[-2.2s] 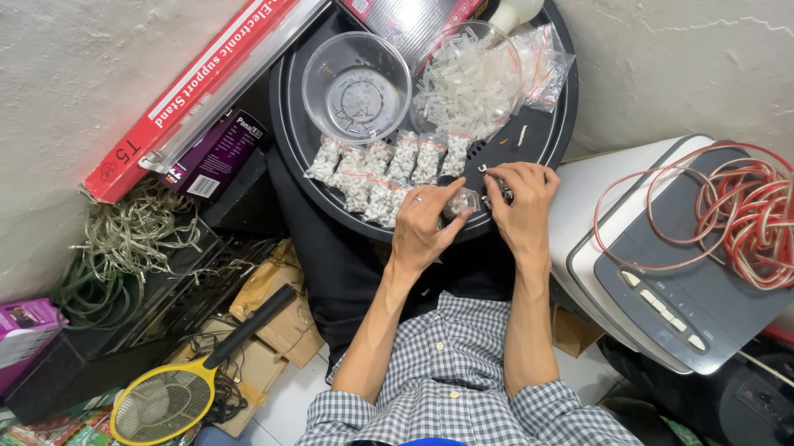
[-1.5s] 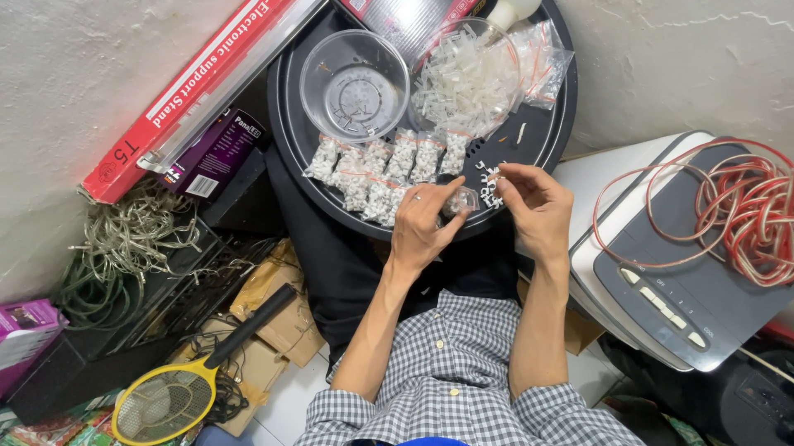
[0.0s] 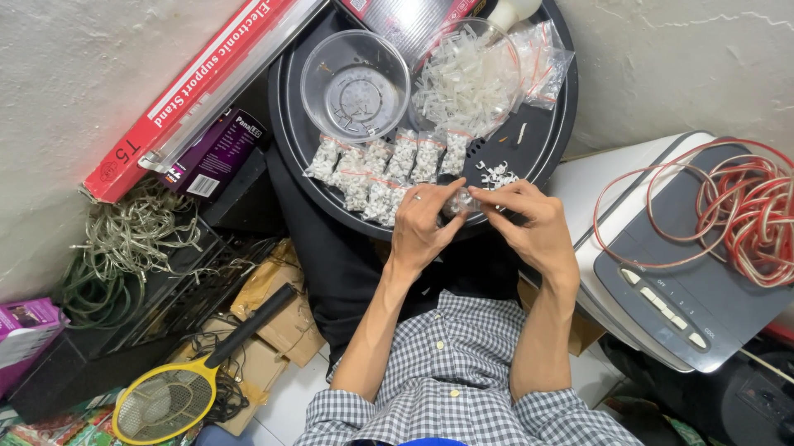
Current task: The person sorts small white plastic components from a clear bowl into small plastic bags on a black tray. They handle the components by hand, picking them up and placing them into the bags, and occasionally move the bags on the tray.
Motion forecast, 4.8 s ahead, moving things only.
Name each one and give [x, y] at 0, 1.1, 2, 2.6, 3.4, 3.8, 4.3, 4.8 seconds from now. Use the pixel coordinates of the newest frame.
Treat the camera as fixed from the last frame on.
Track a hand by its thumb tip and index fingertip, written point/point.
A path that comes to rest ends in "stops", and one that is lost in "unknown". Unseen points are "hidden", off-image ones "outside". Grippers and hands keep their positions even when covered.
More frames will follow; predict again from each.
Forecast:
pinch of white cable clips: [471, 192] [489, 189] [482, 193] hidden hidden hidden hidden hidden
pinch of white cable clips: hidden hidden hidden hidden hidden [496, 174] [476, 186] [473, 195]
right hand: [486, 211]/[476, 200] [487, 194]/[491, 180] [489, 187]/[485, 185] [476, 198]/[475, 198] [493, 169]/[493, 162] [480, 157]/[480, 159] [478, 189]/[478, 183] [480, 187]/[469, 194]

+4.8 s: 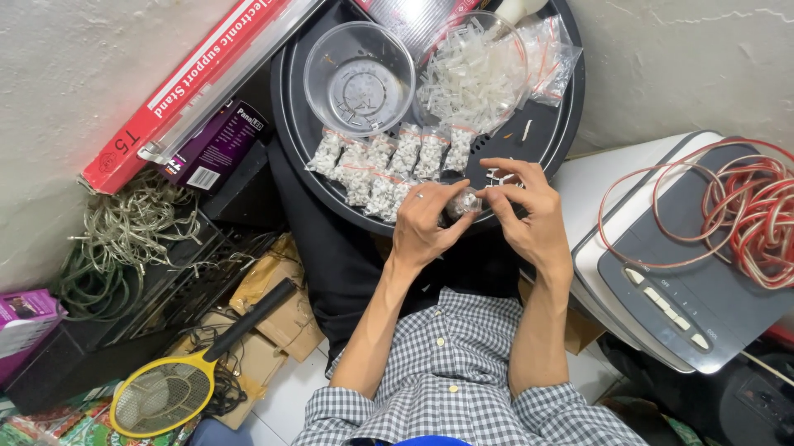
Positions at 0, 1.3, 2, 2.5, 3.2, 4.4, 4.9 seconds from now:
pinch of white cable clips: hidden hidden hidden [501, 183] [476, 200] [479, 197] [483, 191]
right hand: [486, 185]/[474, 192] [490, 195]/[467, 190] [498, 170]/[498, 160] [498, 184]/[504, 176] [482, 203]/[477, 198] [481, 201]/[479, 196] [489, 193]/[485, 190]

